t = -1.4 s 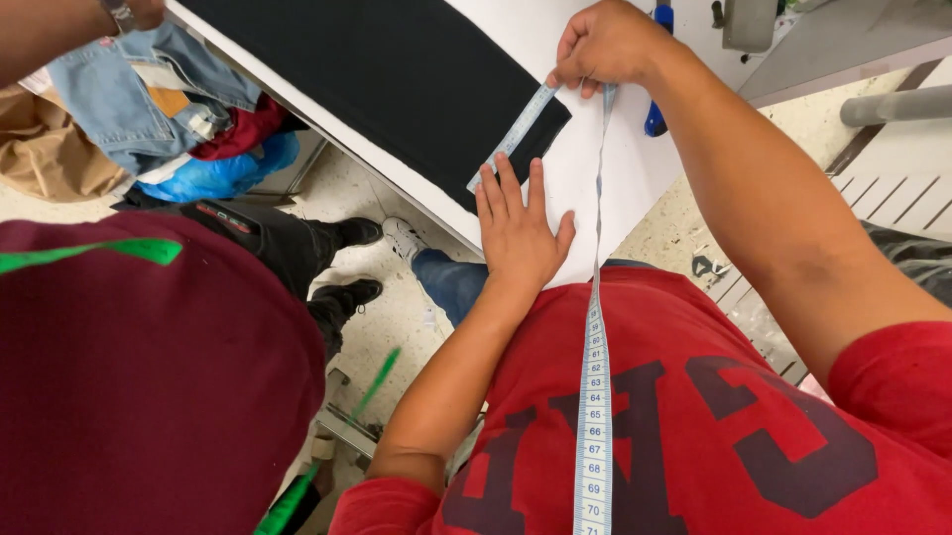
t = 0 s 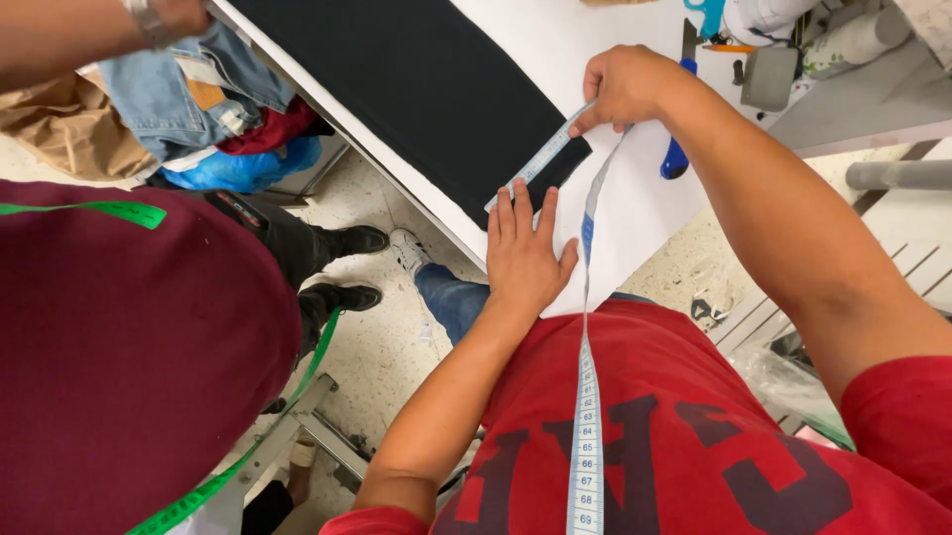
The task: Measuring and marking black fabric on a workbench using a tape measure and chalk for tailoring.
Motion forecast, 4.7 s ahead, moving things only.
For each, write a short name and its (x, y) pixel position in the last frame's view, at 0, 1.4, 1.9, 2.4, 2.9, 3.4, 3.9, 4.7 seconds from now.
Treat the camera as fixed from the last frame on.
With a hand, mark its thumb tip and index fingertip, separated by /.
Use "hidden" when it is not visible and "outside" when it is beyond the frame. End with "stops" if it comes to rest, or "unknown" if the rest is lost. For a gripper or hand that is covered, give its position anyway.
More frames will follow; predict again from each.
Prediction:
blue and white tape measure: (585, 312) (604, 250) (577, 230) (601, 223) (485, 179) (252, 165) stops
left hand: (574, 238)/(552, 189) (584, 240)/(558, 186) (575, 262)/(568, 208) (482, 289)/(505, 271) (242, 297)/(233, 284) (271, 296)/(285, 297) (105, 191)/(115, 195) (60, 65)/(83, 73)
right hand: (568, 137)/(593, 110) (584, 103)/(607, 90) (591, 105)/(608, 95) (588, 86)/(612, 91) outside outside outside outside

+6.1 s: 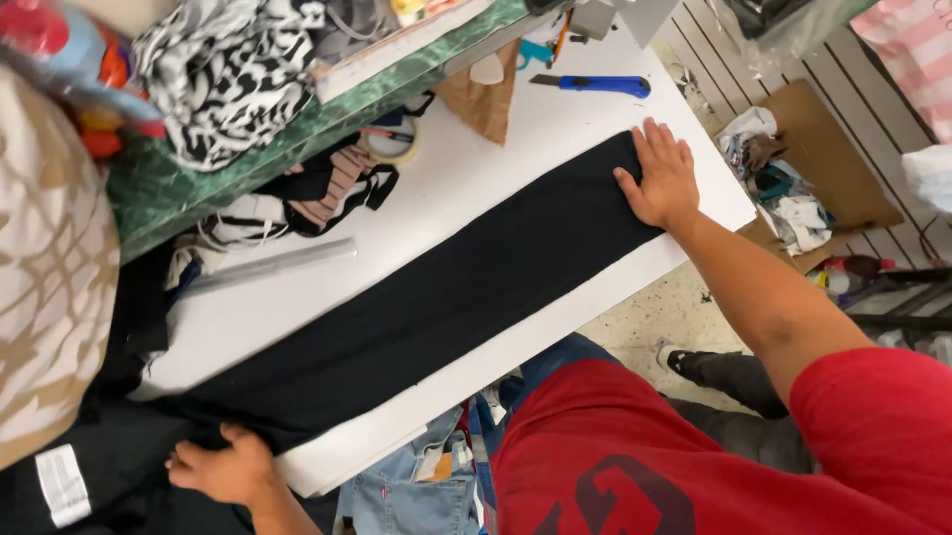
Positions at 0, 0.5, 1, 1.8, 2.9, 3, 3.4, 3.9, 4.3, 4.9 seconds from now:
black trousers: (350, 349) (387, 321) (414, 292) stops
blue and white tape measure: (482, 468) (482, 468) (482, 468) (482, 468) (509, 373) (529, 343) (531, 395) (544, 386) (560, 394) (559, 398)
right hand: (617, 168)/(634, 127) (650, 159)/(662, 122) (570, 211)/(548, 193) (673, 127)/(674, 97) (613, 322)/(592, 314) (629, 310)/(608, 304) (619, 335)/(607, 305) (583, 307)/(573, 314) (663, 341)/(652, 335) (665, 297)/(662, 275)

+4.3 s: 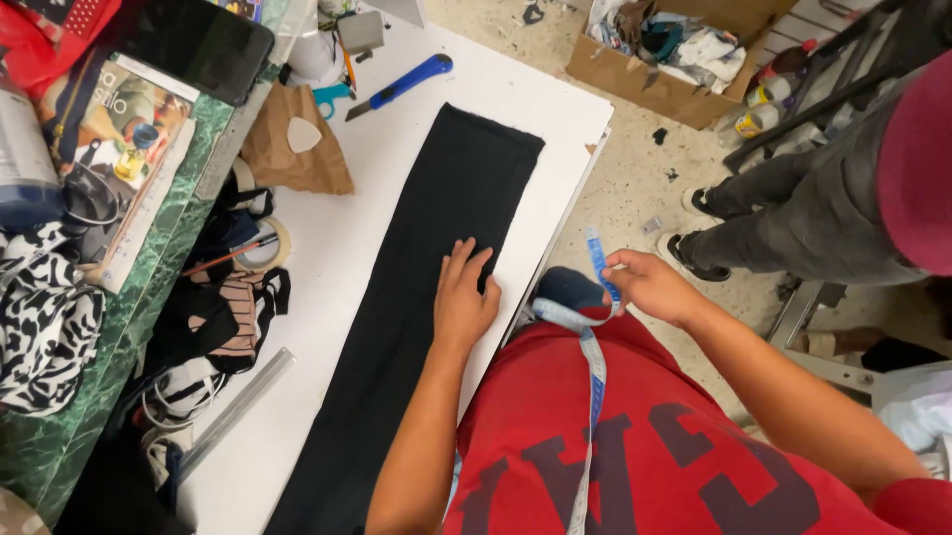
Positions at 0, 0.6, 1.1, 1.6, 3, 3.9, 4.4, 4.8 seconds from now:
blue and white tape measure: (589, 345) (590, 348) (569, 333) (565, 337) (584, 310) (571, 327) stops
left hand: (487, 278)/(485, 251) (495, 283)/(487, 248) (495, 284)/(488, 251) (492, 284)/(487, 251) (534, 213)/(522, 175) (544, 207)/(527, 175) stops
right hand: (605, 272)/(595, 271) (577, 238)/(565, 219) (546, 176)/(557, 183) (543, 173)/(555, 183) (553, 174)/(547, 172) (547, 188)/(555, 201) stops

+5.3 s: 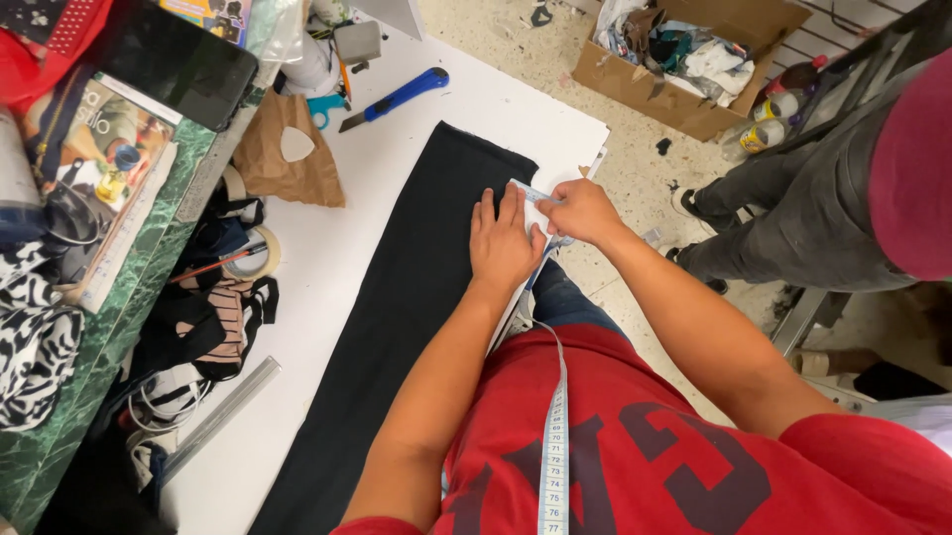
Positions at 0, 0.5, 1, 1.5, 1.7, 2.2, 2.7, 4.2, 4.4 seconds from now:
right hand: (540, 208)/(548, 221) (541, 209)/(548, 221) (598, 224)/(595, 232) (654, 361)/(658, 363) (652, 341)/(654, 342) (648, 319)/(650, 318) (647, 324)/(650, 325) (638, 319)/(641, 319) (634, 314)/(635, 313)

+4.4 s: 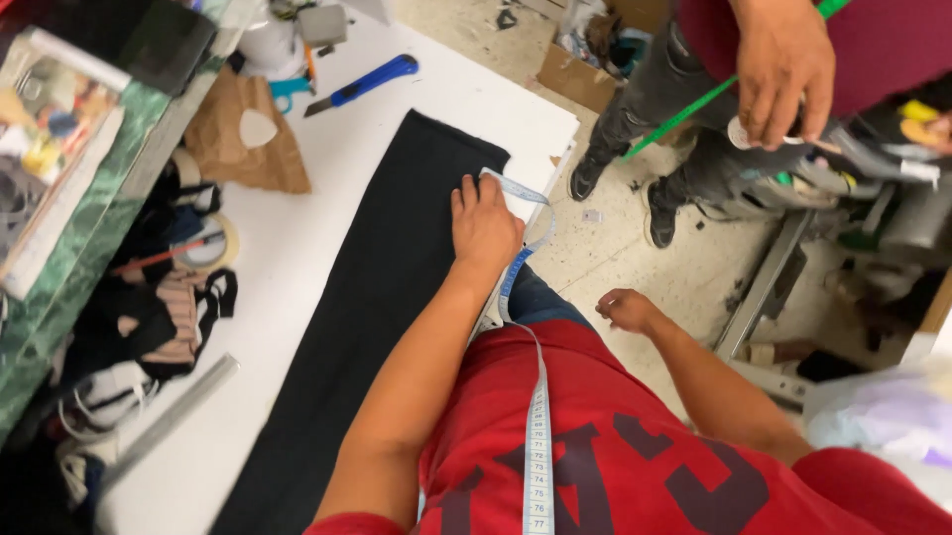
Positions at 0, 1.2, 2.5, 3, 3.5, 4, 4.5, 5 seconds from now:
black trousers: (357, 327) (357, 327) (357, 327) (357, 327) (357, 327) (357, 327) (357, 327) (322, 429)
blue and white tape measure: (535, 349) (638, 354) (626, 307) (618, 288) (616, 280) (567, 323) stops
white triangular tailor's chalk: (256, 128) hidden (476, 150) (474, 173) hidden hidden hidden hidden
left hand: (511, 218)/(492, 183) (515, 198)/(498, 183) (518, 199)/(500, 184) (517, 202)/(502, 184) (532, 192)/(497, 173) (493, 242)/(466, 227) (395, 411)/(379, 391) outside

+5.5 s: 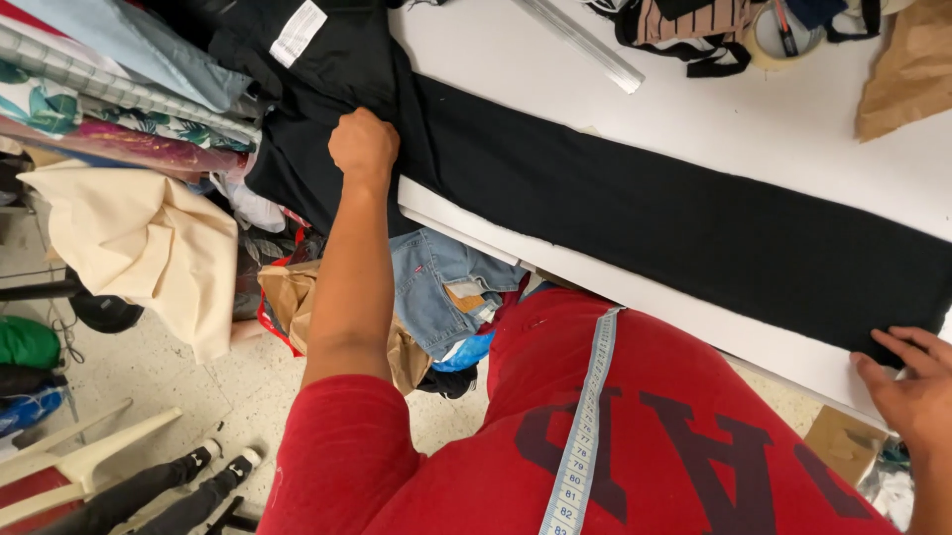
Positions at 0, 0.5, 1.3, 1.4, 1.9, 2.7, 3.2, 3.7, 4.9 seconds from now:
black trousers: (543, 178) (533, 185) (539, 183) (515, 175) (532, 180) stops
blue and white tape measure: (597, 372) (597, 372) (597, 372) (597, 372) (597, 372) (617, 394) (544, 413) (378, 357) (397, 269)
white triangular tailor's chalk: hidden hidden hidden hidden hidden (863, 367) (859, 302) (856, 246) hidden
translucent straight ruler: (583, 42) (583, 42) (583, 42) (583, 42) (583, 42) (583, 42) (587, 9) (730, 136) (782, 272)
left hand: (375, 125)/(368, 126) (342, 169)/(325, 177) (479, 179)/(460, 137) (563, 210)/(566, 167) (477, 228)/(478, 172) (697, 348)/(707, 363) (577, 408)/(589, 393) (389, 351)/(391, 351) (482, 233)/(478, 214)
right hand: (863, 353)/(884, 331) (886, 369)/(885, 334) (864, 343)/(880, 336) (858, 342)/(874, 332) (920, 354)/(940, 332) (835, 378)/(799, 374) (615, 66)/(623, 30) (806, 193)/(803, 199) (869, 320)/(873, 284)

